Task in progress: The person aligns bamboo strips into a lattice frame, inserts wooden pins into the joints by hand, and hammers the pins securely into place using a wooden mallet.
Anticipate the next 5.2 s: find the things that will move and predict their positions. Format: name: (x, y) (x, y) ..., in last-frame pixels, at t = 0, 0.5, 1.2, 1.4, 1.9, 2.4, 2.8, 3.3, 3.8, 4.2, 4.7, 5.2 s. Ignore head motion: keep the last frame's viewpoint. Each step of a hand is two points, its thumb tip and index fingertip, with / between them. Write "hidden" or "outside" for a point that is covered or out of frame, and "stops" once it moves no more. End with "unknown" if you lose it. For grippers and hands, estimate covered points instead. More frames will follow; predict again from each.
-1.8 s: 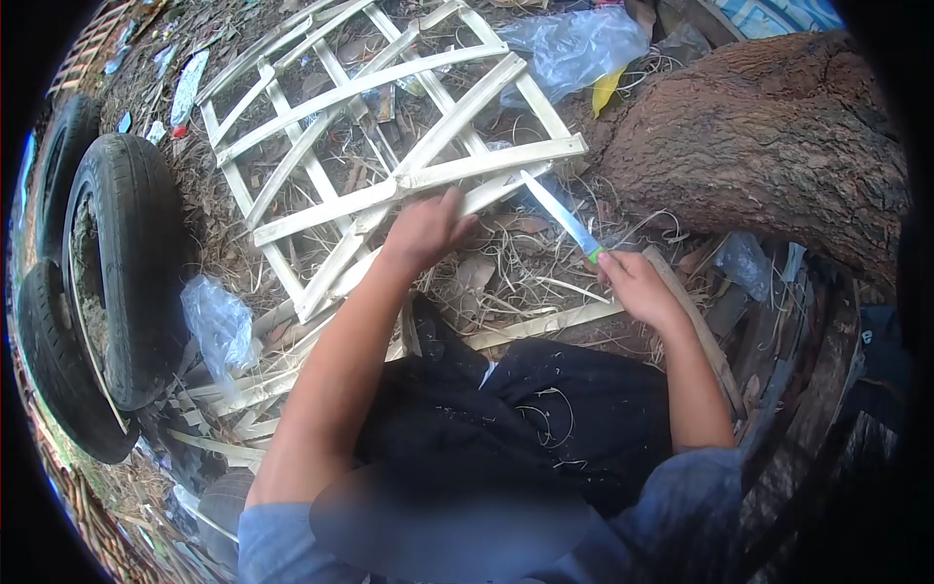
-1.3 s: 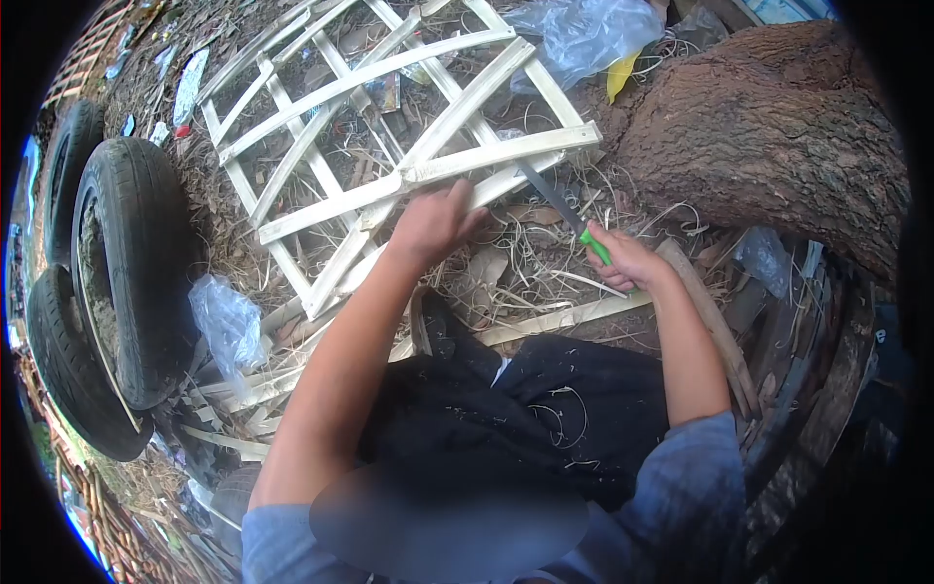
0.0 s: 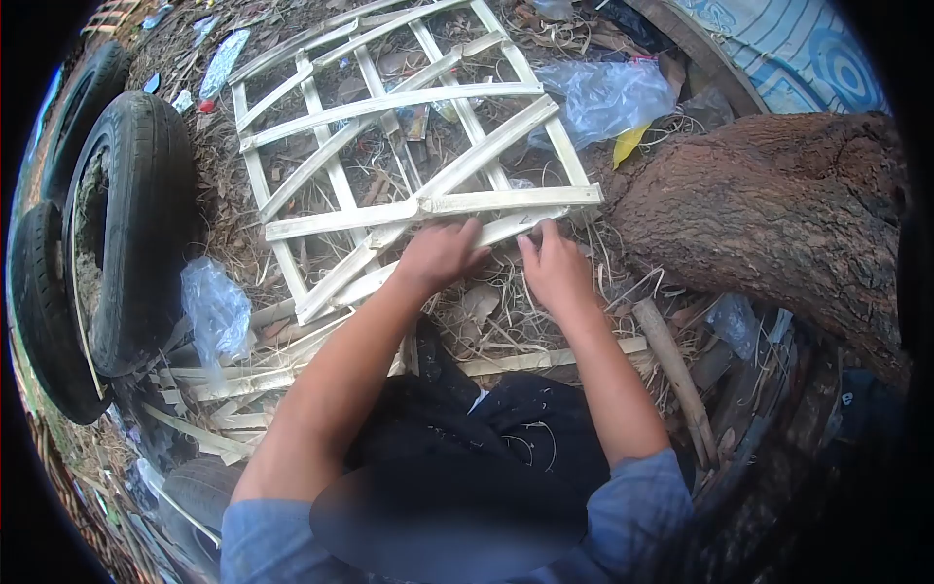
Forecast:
thick wooden-handled tool (mallet): (680, 377) (680, 377) (680, 377) (680, 377) (680, 377) (680, 377) (680, 377) (680, 377) (680, 377) (684, 367) (680, 381) (654, 266)
left hand: (485, 250)/(472, 230) (486, 249)/(468, 232) (481, 253)/(464, 236) (481, 252)/(464, 235) (482, 254)/(464, 239) (482, 252)/(463, 238) (499, 239)/(476, 226) (499, 242)/(478, 225) (499, 242)/(479, 224) (490, 260)/(478, 225) (460, 294)/(451, 240) (452, 287)/(450, 239)
right hand: (525, 240)/(542, 238) (518, 222)/(528, 223) (513, 225)/(516, 217) (510, 224)/(520, 218) (508, 223)/(519, 233) (507, 226)/(516, 234) (526, 216)/(543, 217) (522, 219)/(530, 210) (624, 348)/(631, 335) (667, 401)/(687, 375) (695, 417)/(711, 396) (704, 321)/(719, 289)

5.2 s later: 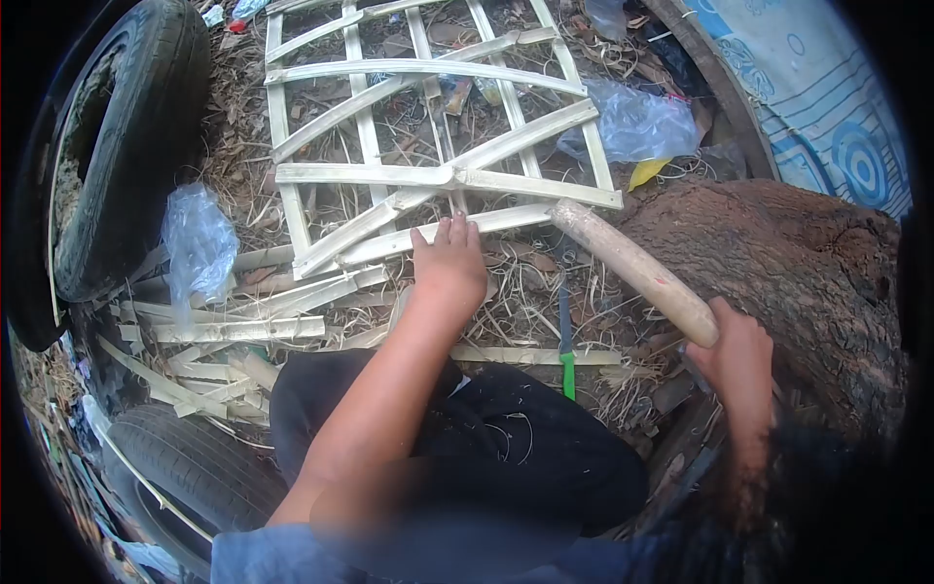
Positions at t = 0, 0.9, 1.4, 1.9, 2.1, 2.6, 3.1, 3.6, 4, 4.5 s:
thick wooden-handled tool (mallet): (664, 289) (718, 206) (473, 167) (734, 130) (707, 153) (668, 160) (653, 172) (654, 170) (663, 167) (702, 179)
left hand: (462, 268)/(468, 220) (466, 265)/(469, 219) (395, 233)/(393, 193) (450, 273)/(438, 203) (497, 256)/(496, 203) (474, 256)/(473, 201) (469, 267)/(474, 206) (469, 267)/(473, 205) (469, 267)/(474, 205) (487, 250)/(473, 204)
right hand: (695, 347)/(714, 321) (609, 203)/(627, 186) (553, 192)/(529, 186) (667, 135)/(669, 134) (703, 140)/(700, 139) (698, 140)/(688, 133) (693, 159)/(681, 152) (696, 166)/(675, 149) (703, 157)/(688, 146) (740, 245)/(764, 196)

